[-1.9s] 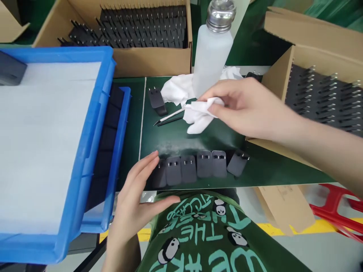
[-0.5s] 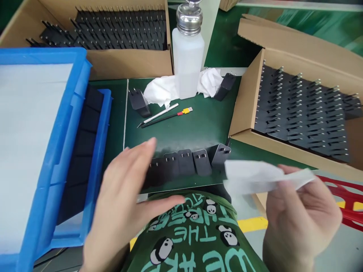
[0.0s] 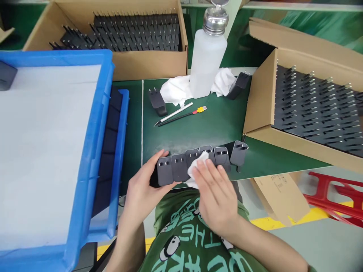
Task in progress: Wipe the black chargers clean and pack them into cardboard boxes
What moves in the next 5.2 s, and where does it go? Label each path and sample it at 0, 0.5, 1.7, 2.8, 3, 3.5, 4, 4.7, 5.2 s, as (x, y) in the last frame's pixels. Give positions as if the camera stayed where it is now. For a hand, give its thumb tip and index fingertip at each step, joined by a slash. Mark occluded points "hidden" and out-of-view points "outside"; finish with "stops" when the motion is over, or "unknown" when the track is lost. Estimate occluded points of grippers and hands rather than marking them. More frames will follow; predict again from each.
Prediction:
white wiping cloth: (197, 168) (257, 172) (264, 202) (233, 162) (219, 162) (252, 192) (169, 178) (222, 155) (254, 102)
left hand: (176, 178)/(163, 150) (178, 179)/(162, 149) (273, 228)/(255, 179) (178, 180)/(154, 139) (180, 175)/(172, 145) (180, 176)/(165, 143) (165, 171)/(168, 149) (219, 158)/(236, 132) (193, 178)/(189, 143)
right hand: (208, 187)/(193, 172) (260, 191)/(256, 177) (302, 182)/(286, 179) (245, 178)/(239, 156) (232, 185)/(219, 160) (278, 181)/(268, 165) (166, 218)/(143, 208) (237, 174)/(225, 154) (281, 86)/(256, 88)

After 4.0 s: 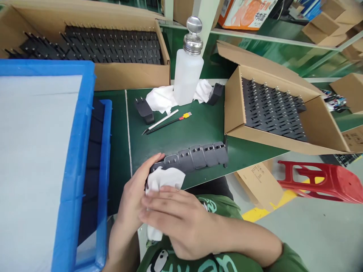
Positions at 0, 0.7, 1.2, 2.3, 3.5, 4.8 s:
white wiping cloth: (163, 185) (207, 154) (225, 107) (203, 115) stops
set of three black chargers: (170, 165) (168, 171) (178, 166) (180, 192) (158, 166) (165, 195)
set of three black chargers: (210, 156) (210, 156) (210, 156) (236, 160) (195, 150) (207, 150)
left hand: (158, 178)/(159, 156) (209, 157)/(220, 132) (187, 180)/(180, 146) (129, 173)/(183, 151) (170, 170)/(149, 157) (117, 181)/(167, 165)
right hand: (168, 221)/(142, 219) (225, 168)/(213, 152) (246, 94)/(229, 95) (250, 130)/(218, 141) (189, 160)/(193, 137) (233, 155)/(221, 146)

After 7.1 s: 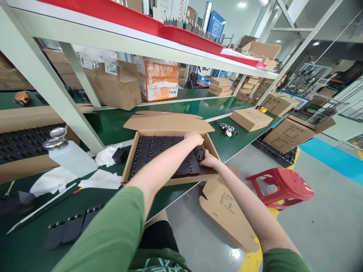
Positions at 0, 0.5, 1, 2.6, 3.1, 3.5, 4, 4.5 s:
white wiping cloth: (102, 180) (102, 180) (102, 180) (102, 180) (102, 180) (102, 180) (102, 180) (95, 184)
set of three black chargers: (73, 229) (73, 229) (86, 228) outside outside outside outside outside
black tweezers: hidden (120, 214) (120, 214) hidden outside outside (94, 232) hidden
left hand: (205, 140)/(200, 138) (77, 254)/(82, 194) (93, 236)/(97, 212) outside outside outside outside outside

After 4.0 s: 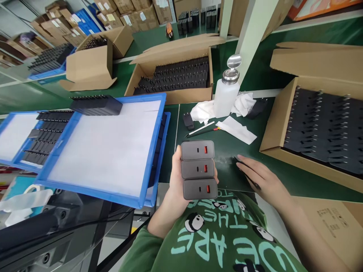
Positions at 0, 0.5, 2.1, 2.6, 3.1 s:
white wiping cloth: (237, 130) (233, 127) (222, 147) (232, 168) hidden
set of three black chargers: (199, 169) (190, 163) (181, 161) (187, 154) outside
left hand: (184, 147)/(210, 153) (179, 143)/(197, 148) (163, 139)/(187, 145) (169, 135)/(190, 138) outside
right hand: (248, 175)/(235, 168) (245, 146)/(233, 137) (231, 177)/(205, 171) (243, 171)/(226, 162) outside

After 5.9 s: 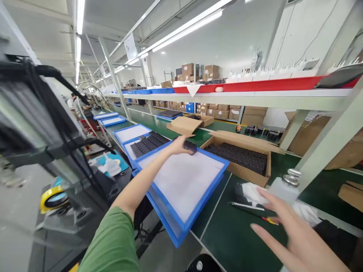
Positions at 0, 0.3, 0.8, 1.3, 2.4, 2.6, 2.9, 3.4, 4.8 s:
white wiping cloth: hidden hidden hidden outside outside outside (272, 261) outside (232, 216)
row of six black chargers: (190, 146) (185, 144) (189, 138) (257, 234) (253, 253) (250, 253) (246, 253) (250, 256) (259, 250)
left hand: (195, 149)/(195, 143) (182, 139)/(183, 136) (191, 139)/(189, 137) (238, 224)/(250, 207) (233, 254)/(228, 211) (229, 249)/(222, 208) (223, 245)/(224, 216) (225, 244)/(225, 214) (260, 270)/outside
right hand: (261, 229)/(261, 191) (189, 152)/(194, 144) (192, 146)/(199, 139) (254, 253)/(271, 239) outside outside outside/(254, 249) outside (239, 226)/(226, 222)

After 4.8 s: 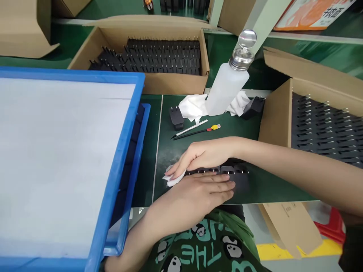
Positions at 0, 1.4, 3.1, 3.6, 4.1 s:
white wiping cloth: (174, 177) (297, 182) (188, 163) (182, 155) hidden
row of six black chargers: (213, 180) (209, 180) (199, 182) (204, 181) (206, 181)
left hand: (217, 199)/(237, 196) (208, 216)/(206, 183) (191, 192)/(178, 155) (191, 193)/(174, 153) (195, 194)/(183, 157)
right hand: (187, 170)/(168, 188) (302, 207)/(301, 179) (199, 164)/(188, 174) (191, 154)/(188, 158) unknown

